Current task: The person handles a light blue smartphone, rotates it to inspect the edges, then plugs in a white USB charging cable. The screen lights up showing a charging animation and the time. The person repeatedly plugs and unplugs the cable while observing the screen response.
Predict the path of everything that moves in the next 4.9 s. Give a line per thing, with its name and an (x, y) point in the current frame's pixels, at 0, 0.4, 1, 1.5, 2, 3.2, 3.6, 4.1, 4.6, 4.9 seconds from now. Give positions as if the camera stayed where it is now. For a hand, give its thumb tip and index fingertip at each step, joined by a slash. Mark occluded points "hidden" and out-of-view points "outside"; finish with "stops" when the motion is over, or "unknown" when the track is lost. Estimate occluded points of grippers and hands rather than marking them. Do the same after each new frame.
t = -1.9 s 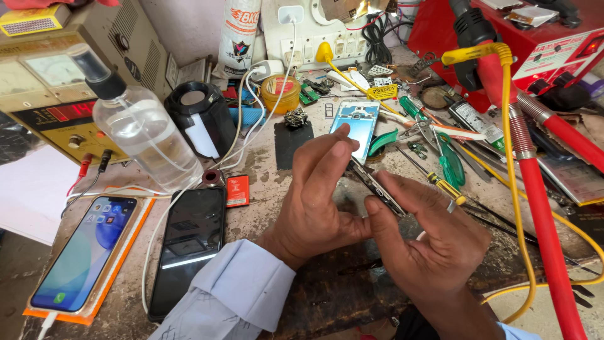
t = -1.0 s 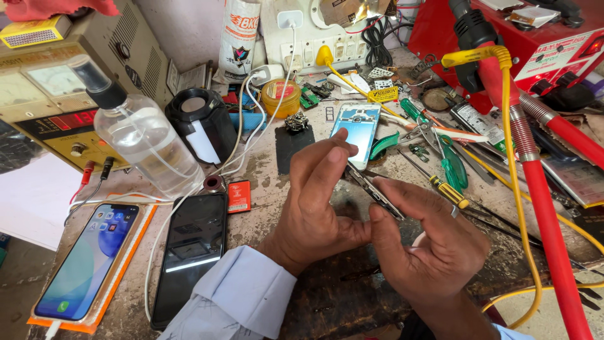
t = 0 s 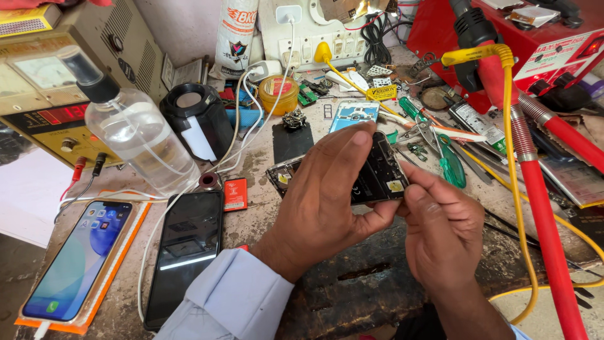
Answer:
smartphone with black screen: (347, 173) (336, 183) (331, 188) (332, 191) (371, 176) (288, 140) (295, 151) (314, 159) (324, 158) (327, 163)
light blue phone back cover: (354, 119) (354, 119) (354, 119) (354, 119) hidden (343, 136) (352, 149) (280, 166) (315, 162) (312, 170)
left hand: (395, 196)/(362, 133) (394, 209)/(383, 146) (387, 207)/(393, 148) (386, 211)/(391, 157) (397, 223)/(371, 128) (299, 111)/(274, 140) (298, 115)/(320, 133) (315, 142)/(323, 134) (350, 174)/(334, 134) (351, 186)/(340, 140)
right hand: (420, 196)/(407, 170) (424, 190)/(406, 167) (409, 183)/(392, 165) (407, 177)/(388, 167) (410, 160)/(401, 162) (369, 156)/(373, 148) (403, 136)/(417, 114) (360, 201)/(373, 187) (355, 221)/(357, 180) (349, 231)/(347, 172)

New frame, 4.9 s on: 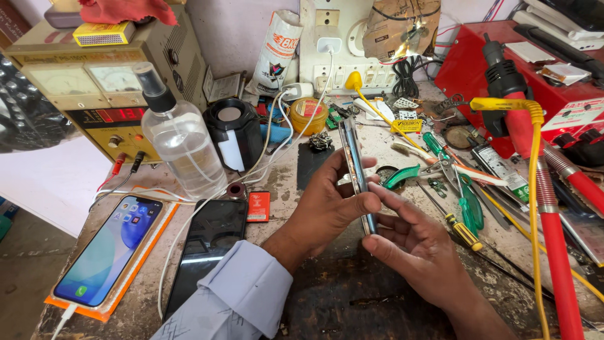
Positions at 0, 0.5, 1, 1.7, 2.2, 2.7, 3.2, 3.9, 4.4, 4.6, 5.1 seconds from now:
smartphone with black screen: (355, 177) (361, 182) (369, 184) (399, 202) (421, 203) (418, 214) (429, 224) (426, 224) (425, 241) (426, 243) (434, 242)
light blue phone back cover: (362, 177) (368, 181) (397, 180) (406, 185) (427, 200) (426, 214) (437, 224) (435, 223) (437, 238) (442, 239) (450, 238)
left hand: (377, 200)/(368, 158) (378, 218)/(380, 160) (376, 173)/(361, 141) (365, 188)/(365, 172) (400, 217)/(416, 182) (391, 218)/(407, 201) (388, 228)/(421, 205) (403, 229)/(422, 210) (430, 259)/(425, 235) (432, 260)/(428, 236) (430, 250)/(421, 231)
right hand: (369, 242)/(371, 187) (363, 254)/(377, 191) (383, 225)/(378, 217) (441, 216)/(453, 185) (414, 223)/(424, 185) (404, 226)/(420, 195) (426, 238)/(451, 212) (459, 248)/(464, 213) (445, 251)/(461, 231) (440, 252)/(455, 229) (434, 250)/(444, 233)

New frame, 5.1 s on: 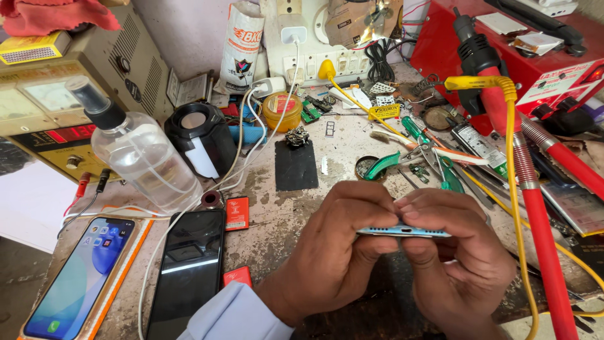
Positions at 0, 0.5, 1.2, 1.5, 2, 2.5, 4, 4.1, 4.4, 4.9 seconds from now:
smartphone with black screen: (402, 230) (407, 239) (406, 228) (401, 221) (408, 221) (407, 216) (359, 161) (362, 168) (372, 190) (384, 188)
light blue phone back cover: (402, 230) (407, 240) (406, 226) (398, 215) (408, 219) (407, 213) hidden hidden (373, 188) (384, 187)
left hand: (397, 240)/(386, 221) (406, 245)/(396, 224) (399, 243)/(386, 221) (407, 246)/(392, 224) (398, 251)/(408, 210) (378, 232)/(402, 207) (294, 155)/(303, 132) (299, 157)/(306, 131) (304, 177)/(314, 163) (317, 177)/(320, 163)
right hand: (404, 238)/(414, 219) (401, 242)/(414, 231) (427, 241)/(429, 219) (428, 240)/(433, 227) (423, 219)/(420, 193) (422, 218)/(407, 188) (398, 212)/(394, 193) (393, 209)/(389, 192) (417, 202)/(423, 180) (418, 197)/(427, 179)

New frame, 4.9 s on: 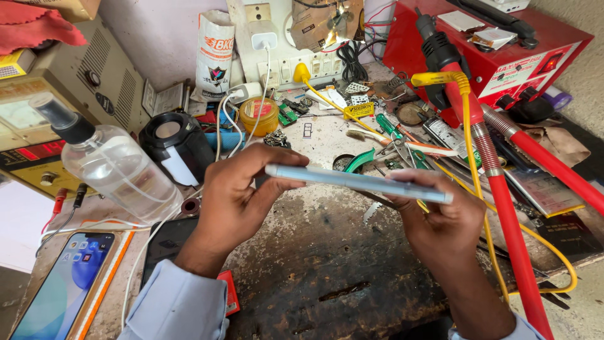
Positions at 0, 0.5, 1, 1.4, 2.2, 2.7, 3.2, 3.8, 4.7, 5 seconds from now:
smartphone with black screen: (357, 183) (335, 166) hidden hidden hidden hidden hidden (294, 248) (248, 232) (248, 232)
light blue phone back cover: (357, 182) (329, 191) hidden hidden hidden hidden hidden (294, 248) (248, 232) (248, 232)
white square charger with cord: (263, 42) (263, 42) (263, 42) (263, 42) (263, 42) (263, 42) (263, 42) (263, 42) (275, 45) (304, 80)
left hand: (293, 177)/(294, 163) (301, 163)/(306, 146) (329, 201)/(340, 182) (349, 219)/(361, 188) (349, 220)/(357, 202) (355, 203)/(368, 180) (349, 235)/(347, 209) (273, 190)/(264, 178) (243, 189)/(238, 185) (243, 187)/(237, 181)
right hand: (391, 190)/(397, 171) (379, 185)/(383, 162) (359, 207)/(364, 170) (382, 209)/(389, 184) (370, 214)/(377, 192) (379, 203)/(386, 184) (359, 218)/(363, 207) (342, 241)/(337, 231) (274, 22)/(273, 41) (305, 69)/(308, 79)

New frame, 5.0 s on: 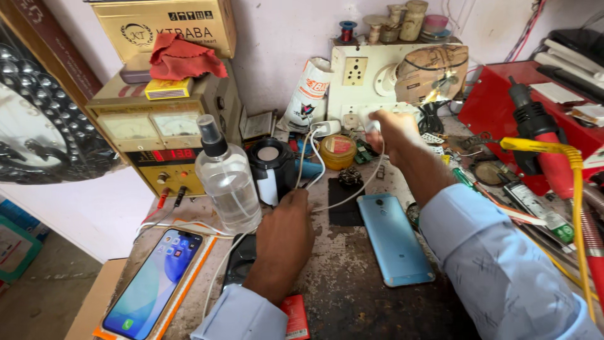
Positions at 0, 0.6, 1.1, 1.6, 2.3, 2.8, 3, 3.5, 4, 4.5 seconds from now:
white square charger with cord: (372, 124) (374, 149) (373, 131) (371, 111) (369, 133) (368, 150) (369, 153) (371, 160) stops
white dual-port USB charger: (327, 127) (317, 131) (323, 130) (323, 130) (323, 130) (323, 130) (323, 130) (324, 127) (345, 94) (354, 96)
thin off-white charging cable: (208, 227) (208, 227) (208, 227) (208, 227) (208, 227) (208, 227) (208, 227) (208, 227) (215, 234) (243, 226)
left hand: (309, 209)/(304, 203) (313, 215)/(304, 206) (317, 213)/(308, 205) (320, 211)/(311, 204) (300, 183)/(302, 179) (297, 191)/(294, 189) (302, 196)/(298, 198) (311, 208)/(297, 188) (308, 214)/(301, 205) (290, 254)/(275, 227)
right hand: (373, 114)/(373, 123) (301, 138)/(320, 155) (336, 122)/(346, 133) (364, 121)/(381, 111) (345, 83)/(364, 73) (363, 152)/(379, 145) (334, 132)/(343, 140) (326, 128)/(327, 141) (352, 120)/(347, 123) (358, 124)/(352, 124)

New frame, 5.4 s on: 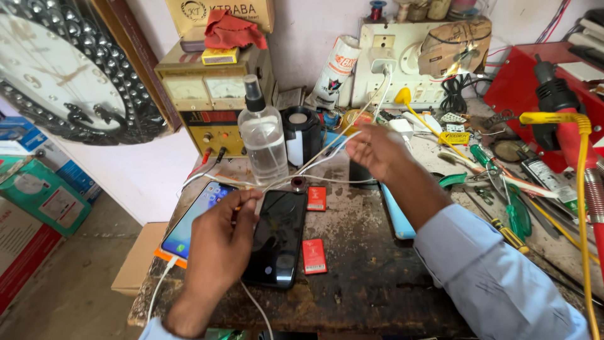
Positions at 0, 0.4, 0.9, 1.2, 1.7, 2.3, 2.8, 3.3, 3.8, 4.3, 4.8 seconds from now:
smartphone with black screen: (397, 213) (397, 213) (397, 213) (397, 213) (397, 213) (397, 213) (397, 213) (397, 213) (397, 213) (413, 219) (429, 217)
light blue phone back cover: (397, 213) (397, 213) (397, 213) (397, 213) (397, 213) (397, 213) (397, 213) (397, 213) (397, 213) (413, 219) hidden
white USB charging cable: (330, 154) (322, 155) (345, 145) (355, 143) (342, 161) (371, 148) (563, 126) (412, 336) (491, 311) (572, 315) outside
thin off-white charging cable: (260, 188) (234, 184) (240, 182) (255, 172) (252, 174) (313, 179) stops
left hand: (250, 206)/(256, 196) (202, 165)/(211, 159) (319, 167)/(319, 161) (287, 175)/(285, 170) (313, 168)/(310, 163) (320, 157)/(324, 141) (281, 144)/(287, 130) (386, 231)/(407, 235) outside (395, 247)/(395, 247) (427, 224)/(409, 213)
right hand: (360, 117)/(356, 124) (344, 137)/(341, 135) (375, 120)/(367, 120) (414, 104)/(412, 107) (352, 163)/(344, 159) (367, 151)/(364, 134) (556, 146)/(538, 137) outside (459, 269)/(453, 235) (390, 247)/(437, 217) (448, 219)/(437, 236)

